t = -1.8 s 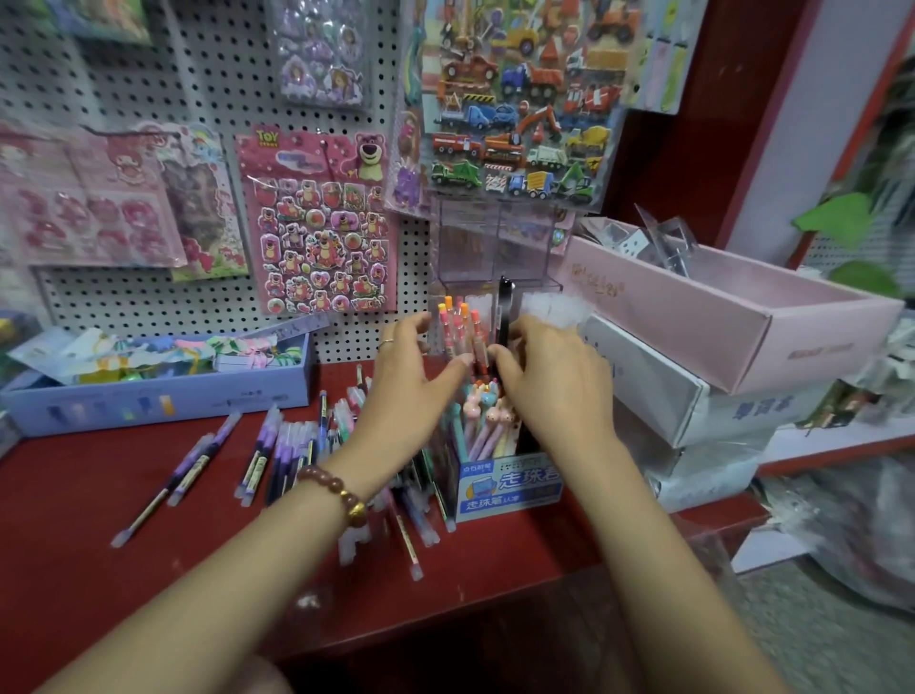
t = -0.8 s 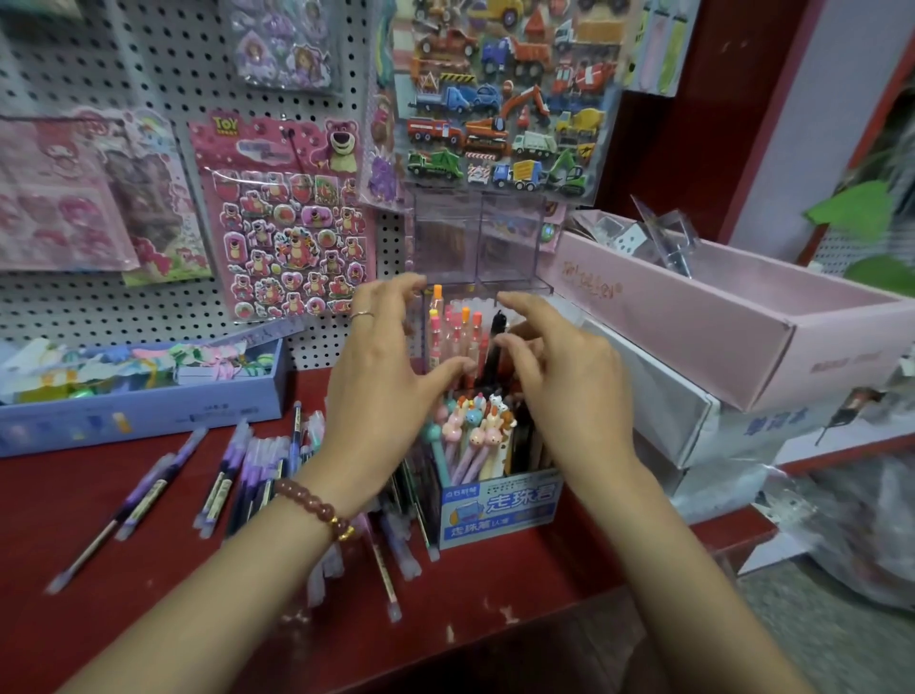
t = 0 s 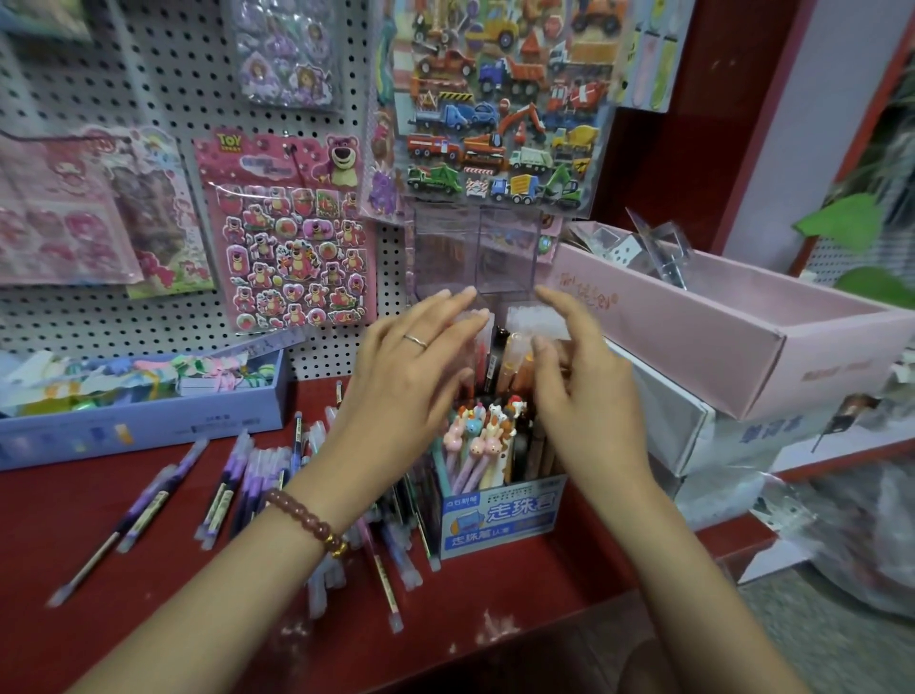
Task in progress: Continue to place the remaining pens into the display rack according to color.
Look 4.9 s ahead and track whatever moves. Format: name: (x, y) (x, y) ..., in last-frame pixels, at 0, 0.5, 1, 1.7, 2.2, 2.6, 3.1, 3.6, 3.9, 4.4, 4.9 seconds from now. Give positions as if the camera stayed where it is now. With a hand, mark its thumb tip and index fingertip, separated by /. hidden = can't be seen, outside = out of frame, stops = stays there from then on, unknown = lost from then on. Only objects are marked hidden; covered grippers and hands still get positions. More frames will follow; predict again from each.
purple-capped pen: (113, 534) (113, 534) (113, 534) (113, 534) (113, 534) (113, 534) (113, 534) (113, 534) (113, 534) (113, 534) (113, 497)
left hand: (465, 362)/(479, 307) (480, 372)/(503, 324) (464, 376)/(487, 328) (477, 391)/(496, 342) (440, 381)/(434, 310) (463, 521)/(451, 474) (416, 521)/(436, 455) (264, 484)/(294, 489) (217, 580)/(235, 529) (208, 564)/(216, 528) (173, 546)/(168, 527)
right hand: (538, 335)/(533, 282) (519, 360)/(554, 300) (528, 346)/(515, 302) (536, 361)/(537, 308) (546, 399)/(578, 384) (502, 519)/(541, 439) (500, 509)/(550, 435) (399, 553)/(424, 572) (334, 580)/(345, 582) (293, 575)/(292, 556) (274, 530)/(264, 538)

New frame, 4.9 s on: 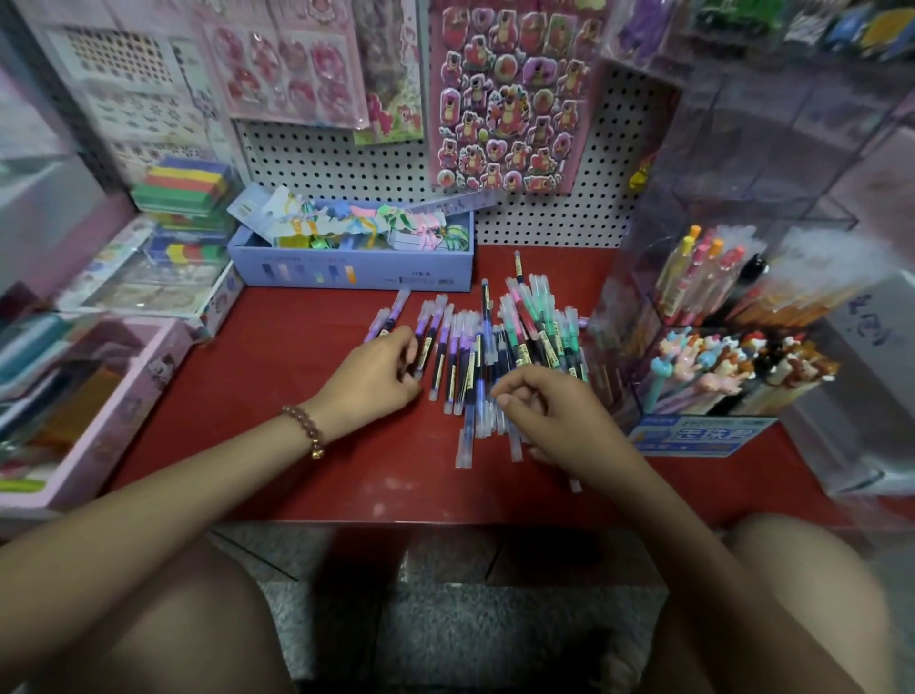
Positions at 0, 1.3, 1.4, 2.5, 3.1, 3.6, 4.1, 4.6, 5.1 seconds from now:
purple-capped pen: (370, 335) (495, 385) (506, 370) (751, 153) (699, 169) (691, 153) stops
purple-capped pen: (390, 319) (371, 326) (431, 293) (750, 159) (706, 170) (711, 152) stops
purple-capped pen: (417, 333) (417, 333) (417, 333) (417, 333) (417, 333) (417, 333) (417, 333) (405, 339) (471, 332)
left hand: (405, 378)/(405, 365) (363, 350)/(369, 345) (411, 318)/(421, 322) (662, 225)/(706, 156) (691, 214)/(702, 136) (673, 216)/(679, 146) (415, 332)/(432, 334) (393, 369)/(390, 352) (444, 399)/(451, 370)
right hand: (498, 394)/(490, 398) (487, 363)/(506, 394) (498, 350)/(510, 382) (737, 140)/(756, 182) (696, 181)/(712, 193) (782, 164)/(796, 150) (547, 391)/(537, 405) (488, 364)/(471, 367) (484, 342)/(477, 327)

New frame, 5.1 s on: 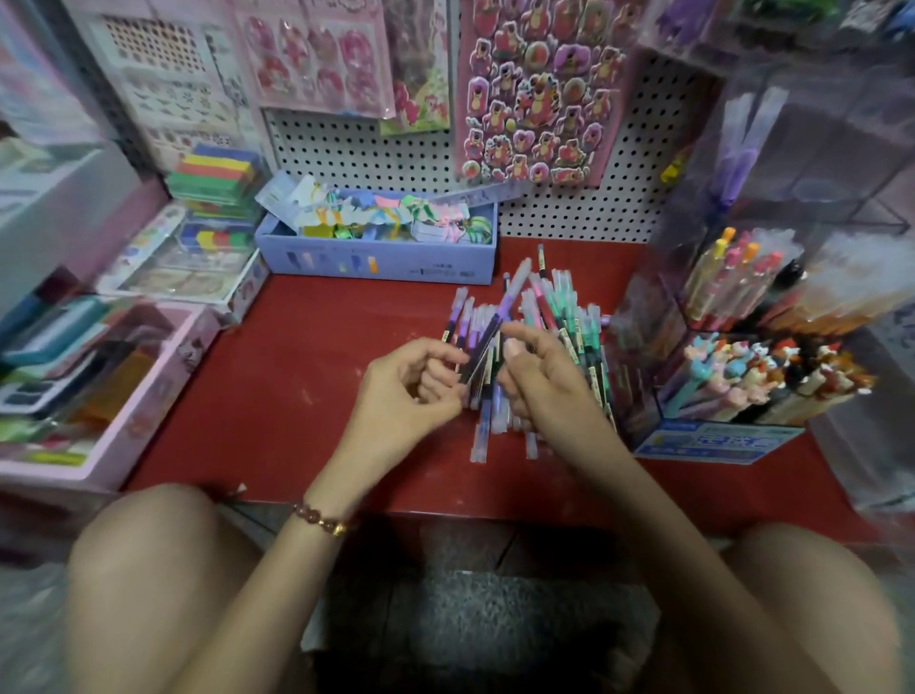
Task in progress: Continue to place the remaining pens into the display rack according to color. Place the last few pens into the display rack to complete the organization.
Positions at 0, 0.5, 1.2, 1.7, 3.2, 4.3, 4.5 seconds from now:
purple-capped pen: (490, 329) (557, 361) (535, 392) (730, 277) (787, 171) (774, 151) (776, 157)
purple-capped pen: (452, 321) (452, 321) (463, 314) (727, 264) (770, 168) (762, 148) (764, 153)
left hand: (461, 395)/(469, 366) (436, 363)/(447, 337) (429, 360)/(429, 346) (621, 330)/(669, 296) (781, 178)/(754, 127) (766, 142)/(787, 33) (760, 172)/(775, 75)
right hand: (504, 340)/(497, 324) (555, 338)/(538, 360) (537, 336)/(505, 358) (729, 219)/(724, 257) (765, 179)/(800, 185) (796, 128)/(779, 141) (782, 145)/(800, 136)

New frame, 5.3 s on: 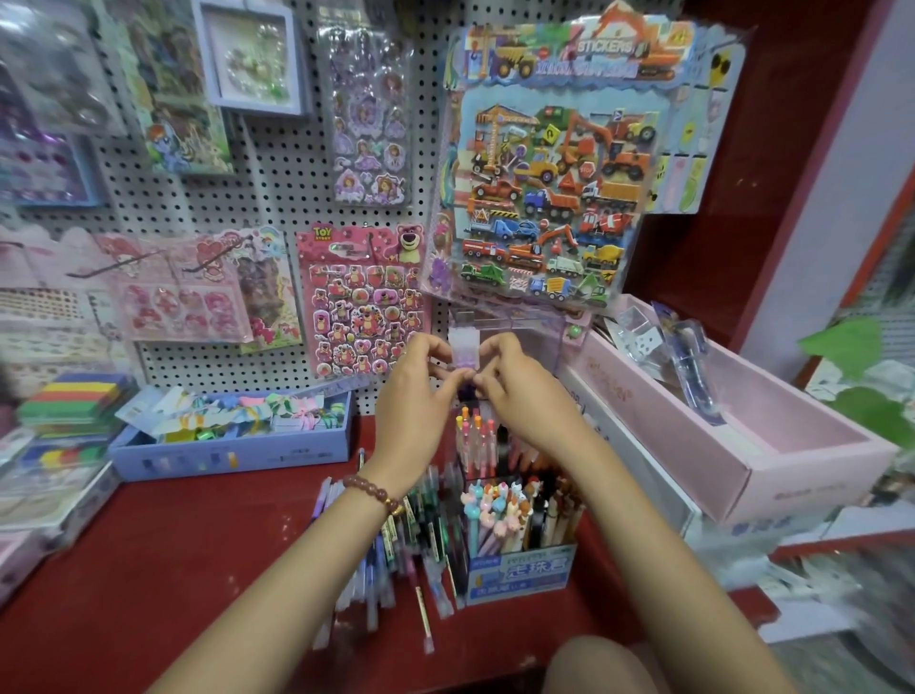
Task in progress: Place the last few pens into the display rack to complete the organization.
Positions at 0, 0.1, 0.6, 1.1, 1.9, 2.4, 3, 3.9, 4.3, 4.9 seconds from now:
purple-capped pen: (322, 499) (322, 499) (322, 499) (304, 525) (322, 504) (370, 520) (363, 537) (371, 420) (517, 379) (547, 329)
purple-capped pen: hidden hidden hidden (311, 535) (311, 535) (311, 535) (284, 534) (349, 417) (505, 373) (540, 323)
left hand: (469, 367)/(449, 357) (470, 368)/(449, 353) (415, 413)/(402, 389) (293, 577)/(305, 554) (298, 556)/(278, 542) (310, 590)/(331, 534) (284, 572)/(279, 543) (326, 456)/(323, 444) (448, 422)/(444, 403) (473, 388)/(449, 328)
right hand: (475, 370)/(479, 351) (472, 373)/(480, 344) (447, 410)/(455, 414) (334, 494)/(331, 505) (340, 528)/(338, 516) (368, 501)/(360, 528) (358, 516)/(362, 544) (359, 414)/(345, 412) (521, 348)/(516, 370) (535, 325)/(543, 347)

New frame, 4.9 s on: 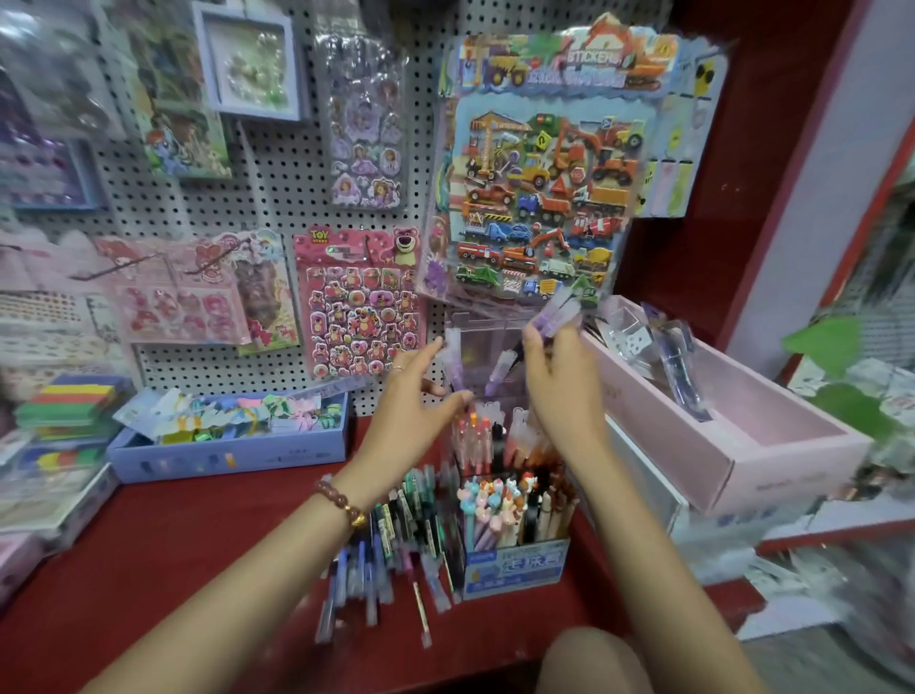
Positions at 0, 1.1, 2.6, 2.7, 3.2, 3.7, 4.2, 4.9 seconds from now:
purple-capped pen: (540, 329) (470, 363) (455, 373) (455, 373) hidden hidden hidden hidden
purple-capped pen: (533, 323) (463, 362) (449, 373) (449, 373) hidden hidden hidden hidden
purple-capped pen: hidden hidden (282, 541) (282, 541) (295, 518) (297, 522) (340, 527) (343, 527)
purple-capped pen: hidden hidden (322, 528) (322, 528) (322, 528) (322, 528) (322, 528) (303, 522)
left hand: (469, 387)/(445, 329) (464, 365)/(445, 346) (328, 490)/(344, 474) (294, 519)/(309, 509) (302, 551)/(289, 530) (284, 568)/(285, 544) (289, 568)/(304, 544) (278, 552)/(280, 545)
right hand: (529, 325)/(536, 347) (484, 363)/(482, 351) (412, 459)/(395, 465) (387, 472)/(368, 477) (355, 496)/(336, 502) (335, 522)/(326, 518) (358, 503)/(349, 531) (350, 505)/(358, 532)

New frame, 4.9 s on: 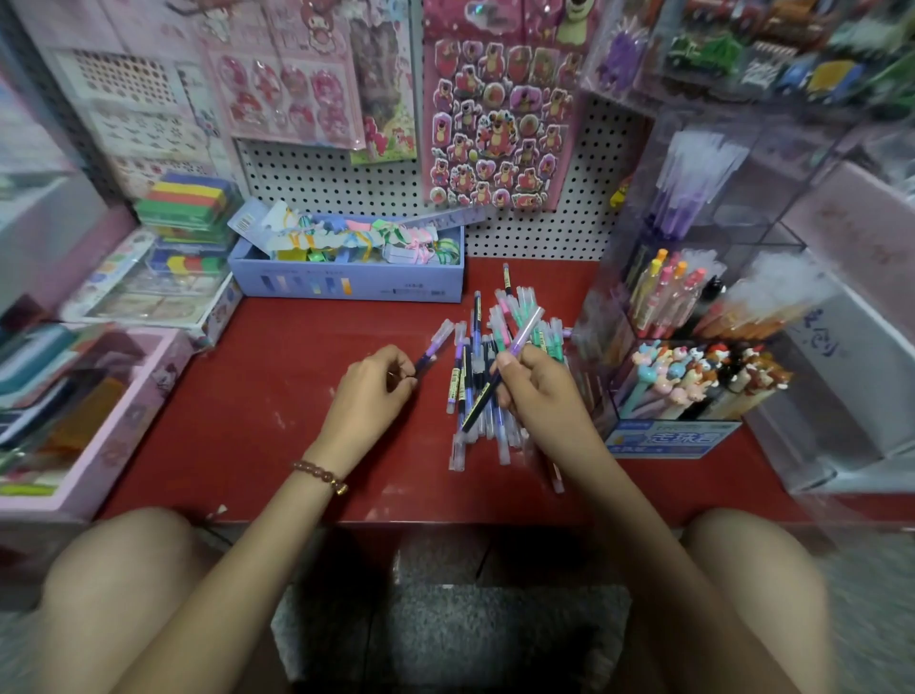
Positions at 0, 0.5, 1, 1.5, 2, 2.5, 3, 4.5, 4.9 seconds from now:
purple-capped pen: (499, 373) (526, 319) (858, 214) (817, 168) (702, 187) (697, 189) stops
purple-capped pen: (426, 358) (488, 321) (788, 208) (771, 165) (673, 190) stops
purple-capped pen: (456, 368) (456, 368) (456, 368) (456, 368) (456, 368) (456, 368) (456, 368) (399, 356) (394, 346)
left hand: (407, 383)/(412, 377) (468, 360)/(497, 331) (686, 264)/(710, 236) (703, 209)/(662, 175) (703, 209)/(666, 179) (700, 213)/(658, 178) (513, 299)/(520, 297) (385, 377)/(405, 364) (377, 371)/(400, 356)
right hand: (498, 351)/(500, 379) (514, 317)/(496, 336) (913, 147)/(906, 209) (801, 126)/(815, 171) (704, 203)/(718, 178) (707, 204)/(720, 175) (655, 324)/(646, 329) (471, 355)/(465, 337) (448, 361)/(457, 329)

